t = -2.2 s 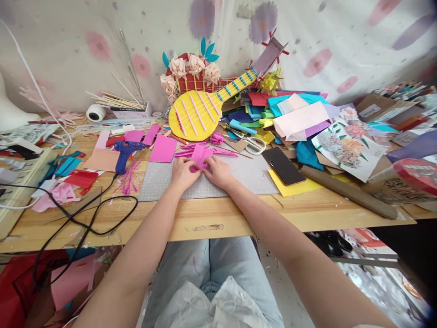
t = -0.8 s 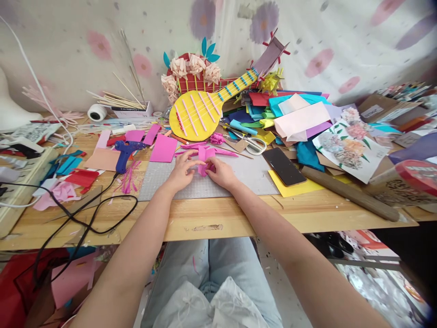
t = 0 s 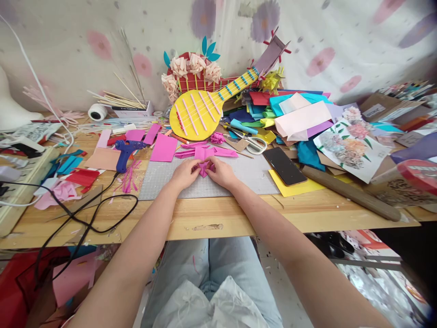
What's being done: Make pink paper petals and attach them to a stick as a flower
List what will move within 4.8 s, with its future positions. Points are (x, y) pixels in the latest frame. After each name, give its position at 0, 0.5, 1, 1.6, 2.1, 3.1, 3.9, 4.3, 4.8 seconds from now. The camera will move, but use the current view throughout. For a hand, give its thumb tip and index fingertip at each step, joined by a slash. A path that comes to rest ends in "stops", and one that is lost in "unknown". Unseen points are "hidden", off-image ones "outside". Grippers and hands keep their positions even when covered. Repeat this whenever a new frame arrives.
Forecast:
left hand: (199, 169)/(203, 163) (200, 171)/(202, 165) (201, 170)/(201, 170) (204, 175)/(200, 170) (198, 171)/(200, 168) (200, 166)/(198, 156) (213, 173)/(214, 156) (195, 165)/(198, 160) (204, 171)/(205, 169)
right hand: (208, 171)/(204, 163) (207, 171)/(204, 165) (207, 171)/(204, 169) (207, 170)/(203, 169) (201, 172)/(204, 168) (221, 161)/(219, 155) (218, 156)/(223, 148) (220, 157)/(225, 143) (211, 169)/(204, 168)

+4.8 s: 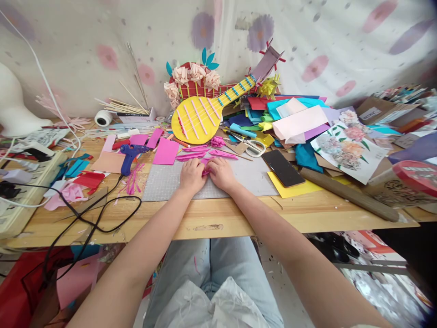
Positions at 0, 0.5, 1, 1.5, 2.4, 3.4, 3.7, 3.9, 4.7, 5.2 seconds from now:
pink folded paper petal: (206, 167) (206, 167) (205, 166) (205, 166) (205, 166) (205, 166) (205, 166) (205, 166) (205, 166) (206, 157)
left hand: (205, 173)/(206, 171) (196, 173)/(201, 175) (199, 173)/(199, 174) (201, 172)/(199, 175) (202, 171)/(200, 172) (203, 173)/(204, 170) (199, 173)/(203, 170) (197, 171)/(202, 167) (205, 166)/(205, 165) (204, 171)/(210, 161)
right hand: (211, 171)/(205, 170) (211, 175)/(207, 174) (208, 172)/(210, 173) (209, 170)/(211, 172) (209, 170)/(211, 170) (208, 173)/(209, 169) (214, 172)/(210, 169) (213, 171)/(210, 169) (212, 169)/(209, 167) (216, 165)/(217, 157)

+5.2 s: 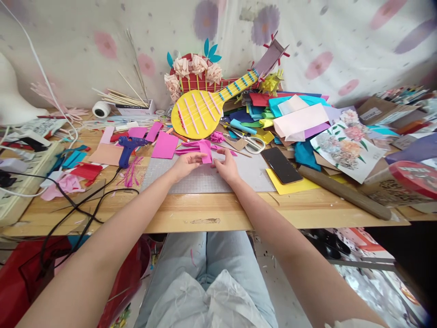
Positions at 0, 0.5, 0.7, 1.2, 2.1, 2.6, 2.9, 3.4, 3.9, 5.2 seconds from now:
left hand: (202, 166)/(208, 156) (201, 167)/(204, 165) (203, 167)/(204, 168) (202, 164)/(203, 163) stops
right hand: (215, 160)/(216, 152) (216, 161)/(215, 151) (215, 162)/(212, 154) (211, 164)/(208, 160) (206, 164)/(207, 164) (210, 160)/(207, 162) (210, 163)/(206, 161) (210, 166)/(203, 159) (211, 167)/(205, 168) (206, 162)/(205, 160)

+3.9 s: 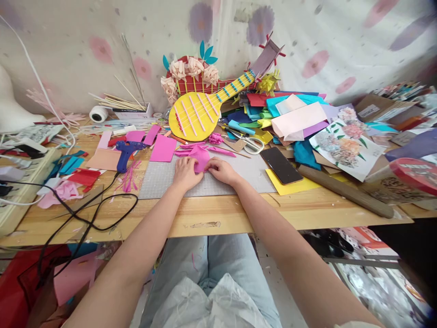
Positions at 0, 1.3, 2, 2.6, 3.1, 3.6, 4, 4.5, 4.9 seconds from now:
left hand: (201, 172)/(198, 163) (201, 172)/(199, 165) (201, 171)/(200, 163) (203, 170)/(200, 164) (203, 171)/(200, 164) (202, 171)/(201, 164) (190, 168)/(195, 163) (196, 167)/(198, 168) (199, 166)/(200, 167)
right hand: (211, 169)/(204, 170) (205, 164)/(204, 163) (203, 163)/(205, 161) (204, 165)/(206, 160) (212, 161)/(212, 155) (204, 164)/(209, 158) (204, 165)/(208, 158) (208, 169)/(202, 163) (207, 165)/(204, 160)

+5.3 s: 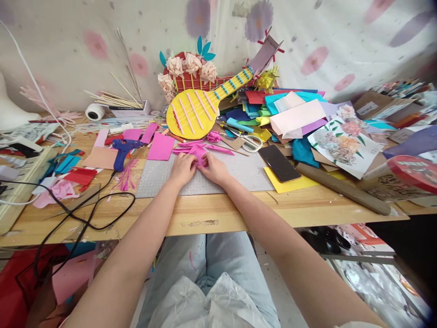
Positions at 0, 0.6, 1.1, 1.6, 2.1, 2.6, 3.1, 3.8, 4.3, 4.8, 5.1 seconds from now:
pink folded paper petal: (199, 156) (199, 155) (198, 156) (198, 156) (198, 159) (198, 160) (198, 164) (190, 161) (198, 161) stops
left hand: (196, 165)/(198, 163) (195, 164)/(198, 164) (197, 168)/(197, 164) (192, 164)/(194, 157) (188, 164)/(194, 155) (188, 165)/(192, 155) (188, 168)/(194, 159) (177, 167)/(182, 148) (188, 167)/(188, 149) (189, 166)/(186, 147) (191, 164)/(186, 148)
right hand: (198, 166)/(201, 160) (199, 167)/(200, 164) (201, 168)/(201, 163) (201, 169)/(200, 163) (203, 166)/(202, 164) (202, 172)/(200, 168) (204, 170)/(206, 167) (198, 169)/(193, 164) (210, 166)/(208, 158) (208, 164)/(210, 157) (207, 164)/(209, 159)

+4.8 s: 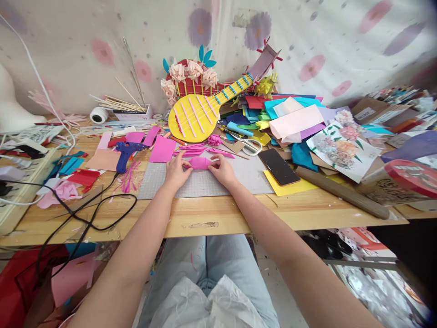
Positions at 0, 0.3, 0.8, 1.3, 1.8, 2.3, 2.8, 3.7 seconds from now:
left hand: (191, 168)/(187, 150) (192, 166)/(187, 151) (193, 166)/(189, 154) (193, 166)/(188, 154) (191, 168)/(188, 157) (188, 165)/(185, 158) (189, 169)/(186, 161) (198, 168)/(194, 169)

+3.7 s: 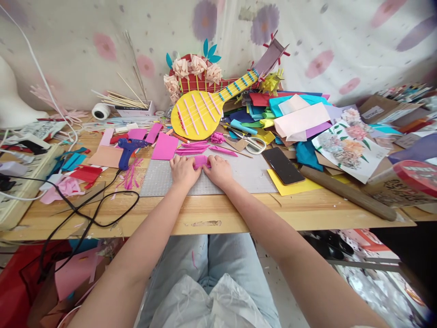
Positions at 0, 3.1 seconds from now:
pink folded paper petal: (201, 162) (207, 169)
left hand: (201, 166)/(196, 167) (218, 157)/(218, 155)
right hand: (204, 166)/(208, 163) (226, 157)/(228, 152)

